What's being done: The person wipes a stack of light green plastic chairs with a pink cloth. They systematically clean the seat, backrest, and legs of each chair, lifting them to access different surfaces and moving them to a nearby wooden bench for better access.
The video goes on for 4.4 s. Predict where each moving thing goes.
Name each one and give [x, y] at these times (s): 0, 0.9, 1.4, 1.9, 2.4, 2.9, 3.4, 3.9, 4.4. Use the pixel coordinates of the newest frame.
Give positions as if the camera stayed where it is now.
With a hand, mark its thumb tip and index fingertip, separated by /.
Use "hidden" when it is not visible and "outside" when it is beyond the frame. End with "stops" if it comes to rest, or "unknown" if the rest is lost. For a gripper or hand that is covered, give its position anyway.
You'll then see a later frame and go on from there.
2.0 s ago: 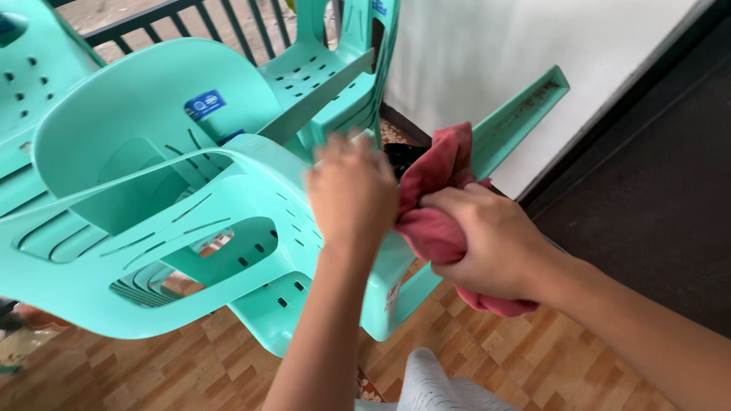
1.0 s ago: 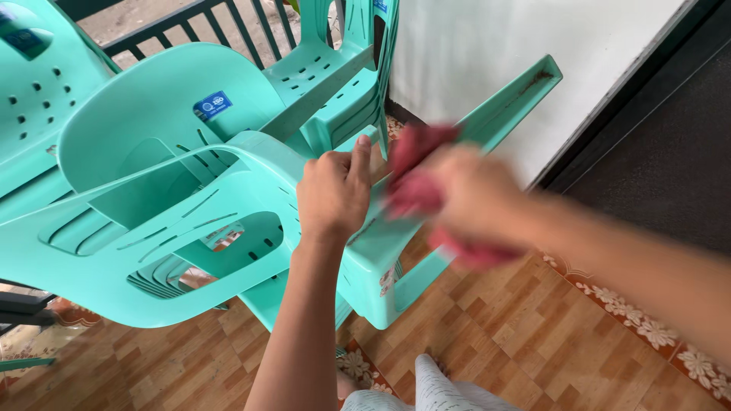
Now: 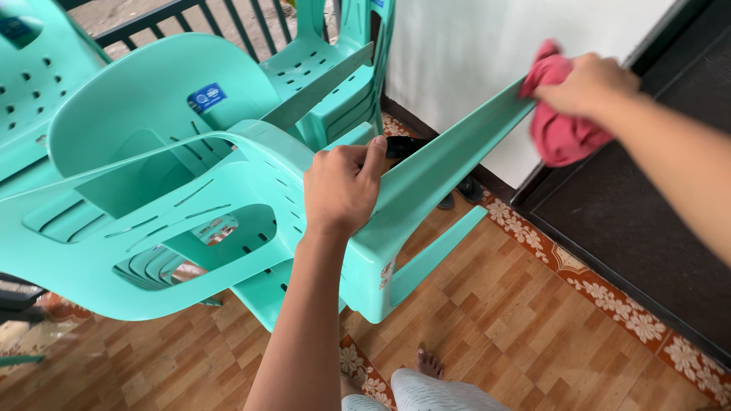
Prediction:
light green plastic chair: [288, 194] [279, 190] [272, 188] [273, 185] [275, 188] [273, 187] [275, 202] [303, 228] [284, 224]
pink cloth: [562, 112] [409, 203] [526, 123] [410, 210] [389, 210] [503, 230] [425, 284] [410, 234] [330, 158]
left hand: [381, 138]/[368, 186] [366, 128]/[363, 173] [353, 129]/[358, 174] [359, 124]/[359, 169] [364, 131]/[361, 168] [369, 135]/[367, 161] [394, 167]/[371, 177] [343, 91]/[315, 122] [240, 77]/[215, 66]
right hand: [530, 102]/[555, 88] [384, 266]/[390, 231] [486, 139]/[498, 120] [402, 238]/[394, 195] [385, 284]/[374, 252] [474, 214]/[472, 185] [392, 245]/[386, 235] [355, 169]/[349, 177] [254, 87]/[249, 114]

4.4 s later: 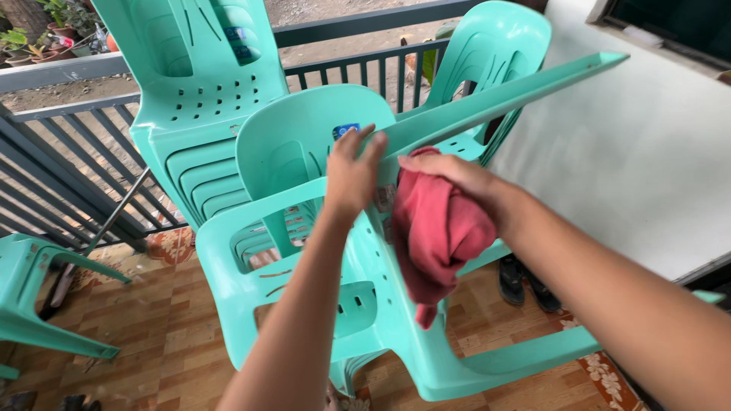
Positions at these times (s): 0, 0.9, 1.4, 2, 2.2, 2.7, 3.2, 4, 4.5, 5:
light green plastic chair: [375, 265] [359, 255] [364, 257] [400, 272] [397, 260] [373, 231] [371, 222] [364, 240] [370, 238] [378, 224]
pink cloth: [440, 228] [365, 168] [422, 265] [438, 207] [502, 199] [661, 187] [491, 262] [412, 313] [629, 219] [640, 204]
left hand: [387, 139]/[369, 124] [325, 131]/[322, 149] [322, 126]/[324, 148] [378, 163]/[349, 133] [374, 163]/[347, 133] [455, 201]/[446, 213] [456, 208]/[449, 226] [454, 193]/[442, 220] [463, 194]/[457, 218] [471, 207]/[460, 226]
right hand: [405, 156]/[388, 171] [328, 142]/[346, 134] [381, 247]/[404, 207] [399, 176]/[404, 172] [469, 179]/[475, 137] [604, 195]/[615, 180] [486, 283]/[505, 244] [426, 328]/[430, 297] [615, 188]/[645, 175] [622, 176]/[658, 181]

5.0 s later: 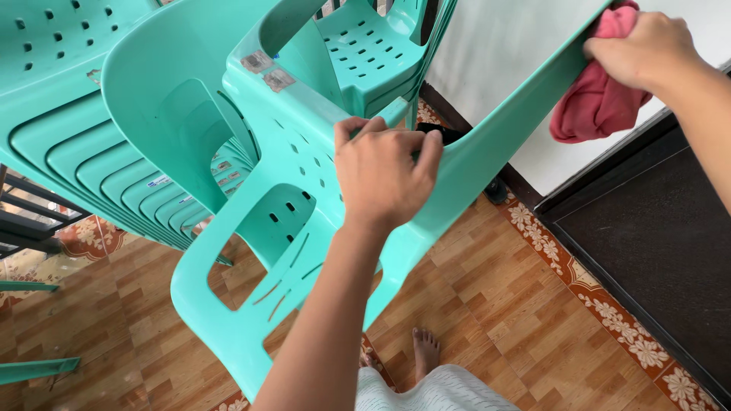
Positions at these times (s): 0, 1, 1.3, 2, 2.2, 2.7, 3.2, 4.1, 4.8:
light green plastic chair: [326, 183] [328, 201] [323, 212] [299, 222] [309, 211] [337, 192] [355, 198] [329, 197] [371, 210]
pink cloth: [600, 89] [446, 267] [463, 288] [430, 333] [405, 299] [375, 258] [308, 276] [268, 360] [487, 304]
left hand: [438, 137]/[426, 163] [438, 130]/[430, 150] [436, 132]/[429, 151] [434, 157]/[412, 128] [387, 179]/[366, 137] [274, 360]/[260, 400] [279, 357]/[287, 368] [244, 358]/[262, 349] [406, 327]/[382, 293]
right hand: [583, 59]/[617, 58] [432, 298]/[415, 232] [462, 274]/[457, 246] [373, 299]/[374, 268] [364, 266]/[348, 239] [340, 241]/[346, 217] [301, 301]/[293, 281] [277, 381]/[266, 371] [463, 269]/[476, 244]

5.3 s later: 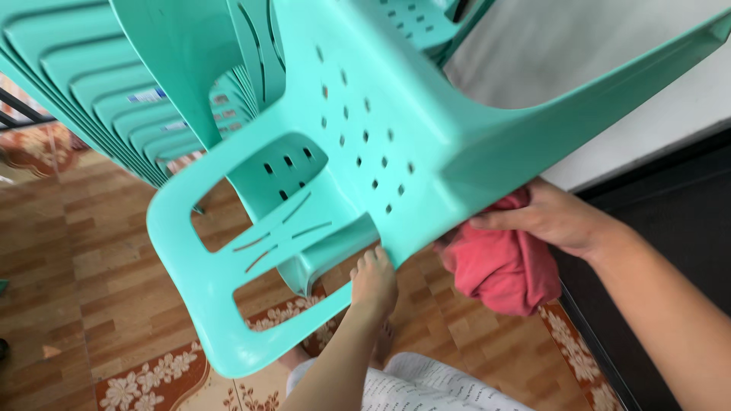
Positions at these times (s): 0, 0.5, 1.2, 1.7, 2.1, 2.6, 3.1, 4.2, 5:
light green plastic chair: [365, 171] [380, 172] [382, 154] [382, 185] [397, 166] [394, 157] [381, 168] [378, 169] [398, 175]
pink cloth: [503, 260] [463, 113] outside [427, 94] [441, 38] [533, 286] [473, 294] [520, 147] [569, 143]
left hand: [385, 277]/[380, 257] [386, 265]/[374, 257] [380, 181]/[354, 169] [373, 165]/[367, 158] [399, 161]/[366, 159] [385, 162]/[354, 153] [381, 145]/[345, 140] [350, 225]/[317, 203] [382, 259]/[363, 245]
right hand: [477, 218]/[462, 177] [414, 46]/[400, 46] outside [417, 121]/[406, 88] [422, 34]/outside [521, 271]/[492, 255] [488, 256]/[464, 252] [522, 65]/[514, 88] [547, 37]/[533, 77]

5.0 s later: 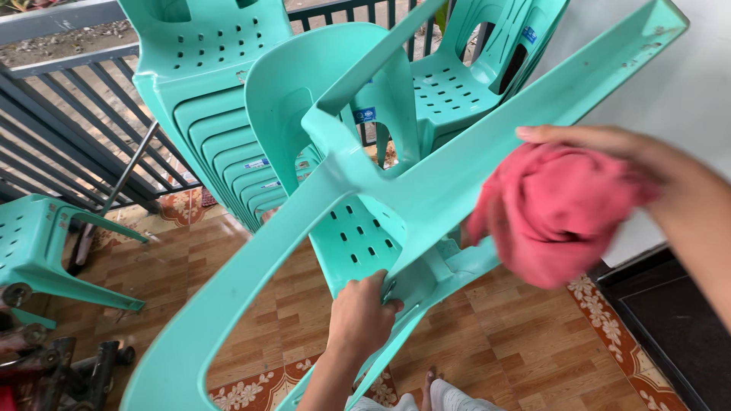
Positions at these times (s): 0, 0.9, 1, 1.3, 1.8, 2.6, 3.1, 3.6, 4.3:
light green plastic chair: [411, 234] [437, 218] [436, 222] [434, 251] [444, 219] [435, 208] [433, 206] [428, 238] [400, 228]
pink cloth: [560, 211] [538, 103] [545, 100] [409, 181] [612, 42] [459, 126] [536, 65] [392, 151] [475, 308]
left hand: [400, 304]/[386, 290] [419, 293]/[400, 277] [418, 292]/[400, 276] [417, 287]/[394, 269] [422, 288]/[406, 265] [418, 281]/[403, 261] [411, 277]/[392, 265] [404, 268]/[387, 251] [354, 192]/[345, 190]
right hand: [525, 130]/[522, 158] [508, 118]/[525, 93] [510, 107]/[530, 89] [409, 202]/[422, 137] [598, 40]/[616, 48] [464, 130]/[487, 103] [509, 68]/[548, 40] [408, 133]/[403, 108] [470, 288]/[464, 248]

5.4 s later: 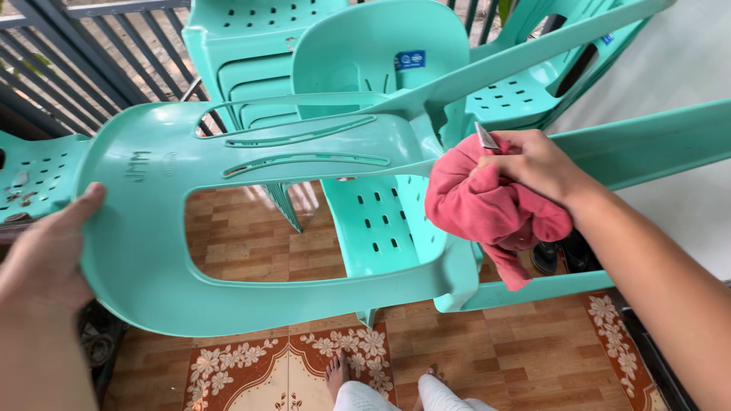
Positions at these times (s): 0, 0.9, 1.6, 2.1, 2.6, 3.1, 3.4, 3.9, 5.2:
light green plastic chair: [423, 171] [332, 194] [327, 160] [320, 163] [223, 194] [221, 189] [209, 189] [233, 193] [331, 166]
pink cloth: [489, 203] [327, 130] [162, 141] [251, 146] [176, 90] [163, 129] [264, 103] [181, 124] [333, 240]
left hand: [98, 187]/[111, 205] [124, 192]/[157, 199] [145, 189]/[168, 201] [135, 194]/[170, 214] [115, 186]/[150, 223] [115, 186]/[138, 221] [112, 200]/[135, 216] [99, 199]/[149, 221] [103, 184]/[146, 201]
right hand: [485, 165]/[482, 167] [308, 124]/[325, 92] [176, 176]/[171, 146] [236, 154]/[231, 136] [180, 106]/[176, 81] [152, 133]/[141, 92] [254, 112]/[257, 101] [183, 138]/[175, 116] [320, 263]/[316, 234]

